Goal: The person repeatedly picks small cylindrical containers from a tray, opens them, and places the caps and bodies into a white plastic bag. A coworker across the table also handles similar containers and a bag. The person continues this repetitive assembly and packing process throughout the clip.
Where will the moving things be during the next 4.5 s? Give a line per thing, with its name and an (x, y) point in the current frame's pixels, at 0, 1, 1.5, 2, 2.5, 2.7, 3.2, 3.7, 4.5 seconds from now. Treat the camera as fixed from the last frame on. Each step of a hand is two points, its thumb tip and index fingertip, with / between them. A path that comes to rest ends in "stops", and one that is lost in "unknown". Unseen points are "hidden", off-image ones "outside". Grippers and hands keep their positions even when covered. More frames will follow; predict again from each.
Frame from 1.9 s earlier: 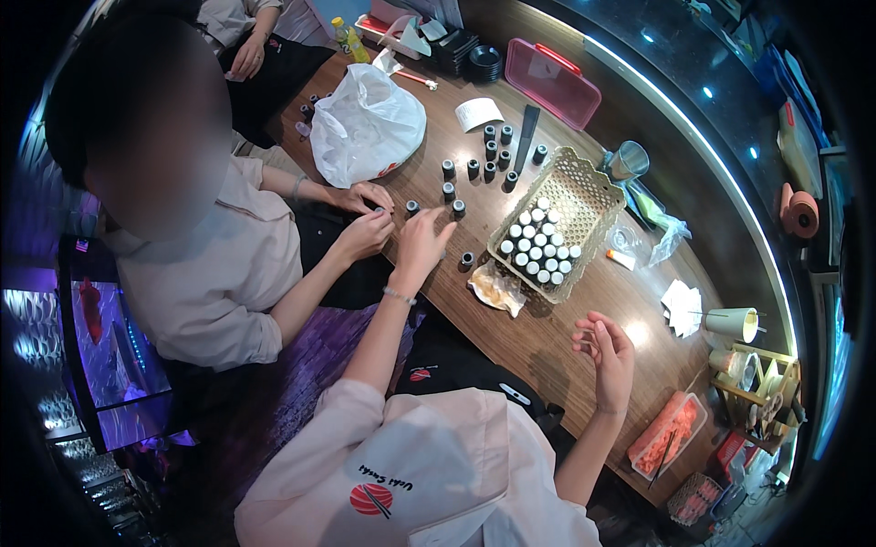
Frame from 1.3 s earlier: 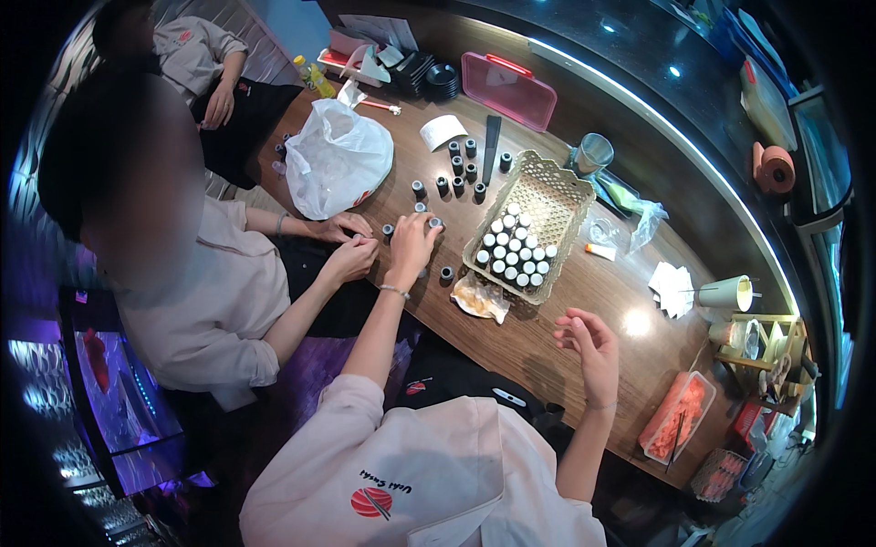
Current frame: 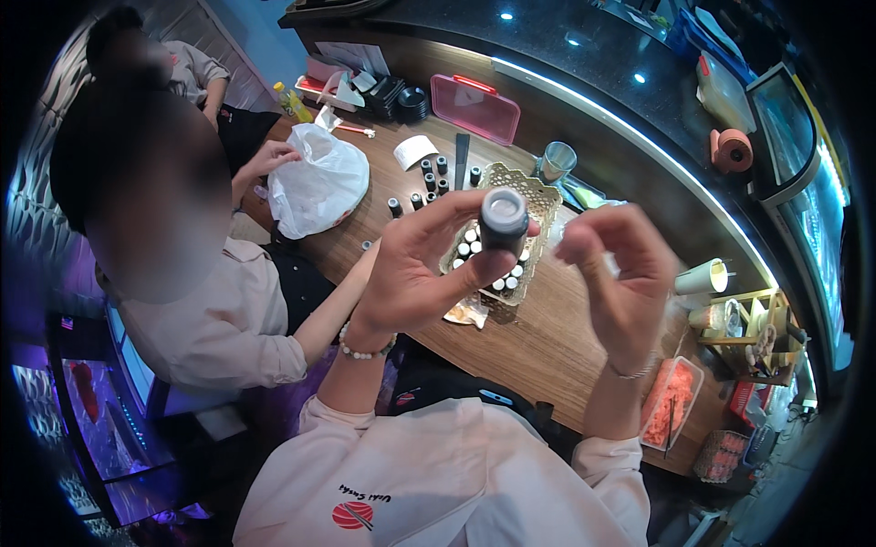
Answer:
small dark bottle: (504, 222) (530, 230) (533, 227) (533, 226) (528, 225) (528, 225) (529, 227) (526, 234) (534, 240)
translucent plastic bottle plug: (504, 208) (537, 215) (555, 196) (553, 198) (530, 209) (529, 210) (533, 215) (527, 224) (530, 230)
left hand: (510, 271)/(515, 201) (535, 266)/(530, 203) (532, 270)/(528, 201) (533, 262)/(527, 205) (526, 258)/(523, 203) (525, 258)/(519, 203) (528, 266)/(525, 201) (527, 264)/(523, 212) (524, 278)/(524, 212)
right hand: (556, 239)/(563, 229) (567, 234)/(550, 213) (559, 213)/(563, 188) (568, 208)/(563, 191) (550, 224)/(537, 205) (554, 233)/(536, 213) (550, 247)/(540, 217) (558, 263)/(545, 219) (545, 262)/(535, 218)

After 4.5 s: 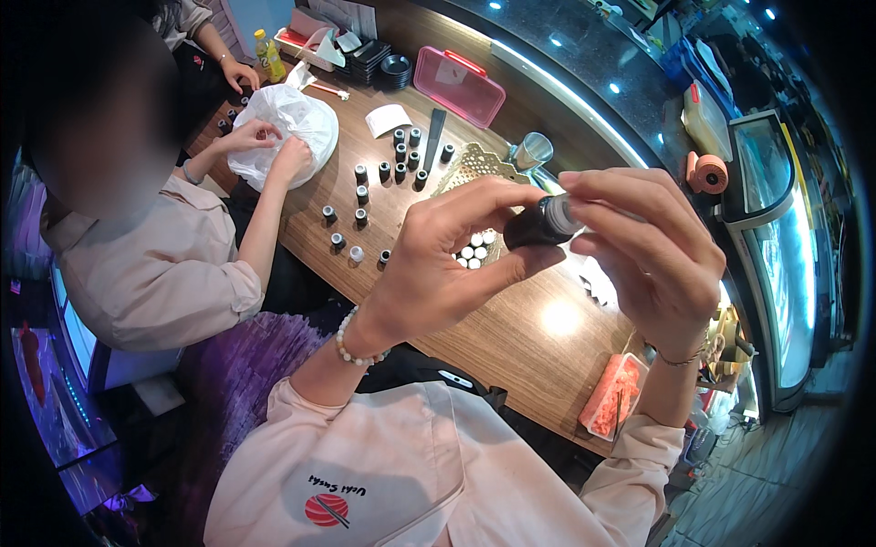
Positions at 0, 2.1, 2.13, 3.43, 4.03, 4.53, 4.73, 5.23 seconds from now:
small dark bottle: (539, 224) (391, 220) stops
small dark bottle: (361, 217) hidden hidden (360, 218) (360, 217) (392, 191) (416, 194) (374, 187)
left hand: (530, 261)/(544, 194) (391, 223)/(387, 206) (387, 220)/(381, 205) (362, 227)/(355, 206) (363, 226)/(359, 208) (397, 204)/(387, 182) (419, 202)/(410, 177) (384, 206)/(373, 183)
right hand: (571, 246)/(575, 201) (528, 305)/(524, 302) (501, 310)/(497, 305) (372, 290)/(374, 281) (380, 299)/(384, 290) (415, 243)/(421, 222) (418, 228)/(430, 196) (403, 258)/(401, 252)

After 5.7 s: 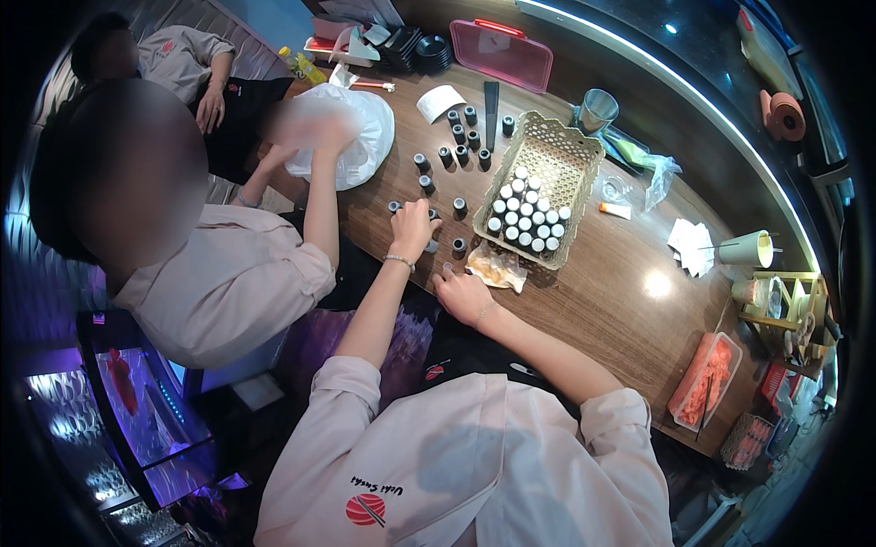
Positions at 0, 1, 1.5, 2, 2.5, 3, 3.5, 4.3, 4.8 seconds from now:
small dark bottle: (426, 185) (430, 169) (488, 154) (523, 173) (528, 186) (526, 188) (527, 197) (511, 206) (523, 204)
translucent plastic bottle plug: hidden (427, 168) (487, 144) (524, 159) (540, 155) (524, 175) (526, 189) (513, 198) (526, 193)
left hand: (439, 222)/(426, 210) (441, 173)/(428, 163) (502, 174)/(493, 143) (535, 203)/(530, 155) (542, 221)/(536, 170) (533, 218)/(532, 167) (534, 229)/(531, 176) (514, 233)/(517, 174) (534, 239)/(530, 180)
right hand: (443, 291)/(445, 284) (516, 266)/(513, 257) (525, 176)/(512, 153) (555, 186)/(541, 156) (562, 181)/(564, 157) (560, 214)/(541, 176) (571, 237)/(541, 185) (561, 247)/(532, 203) (569, 227)/(534, 188)

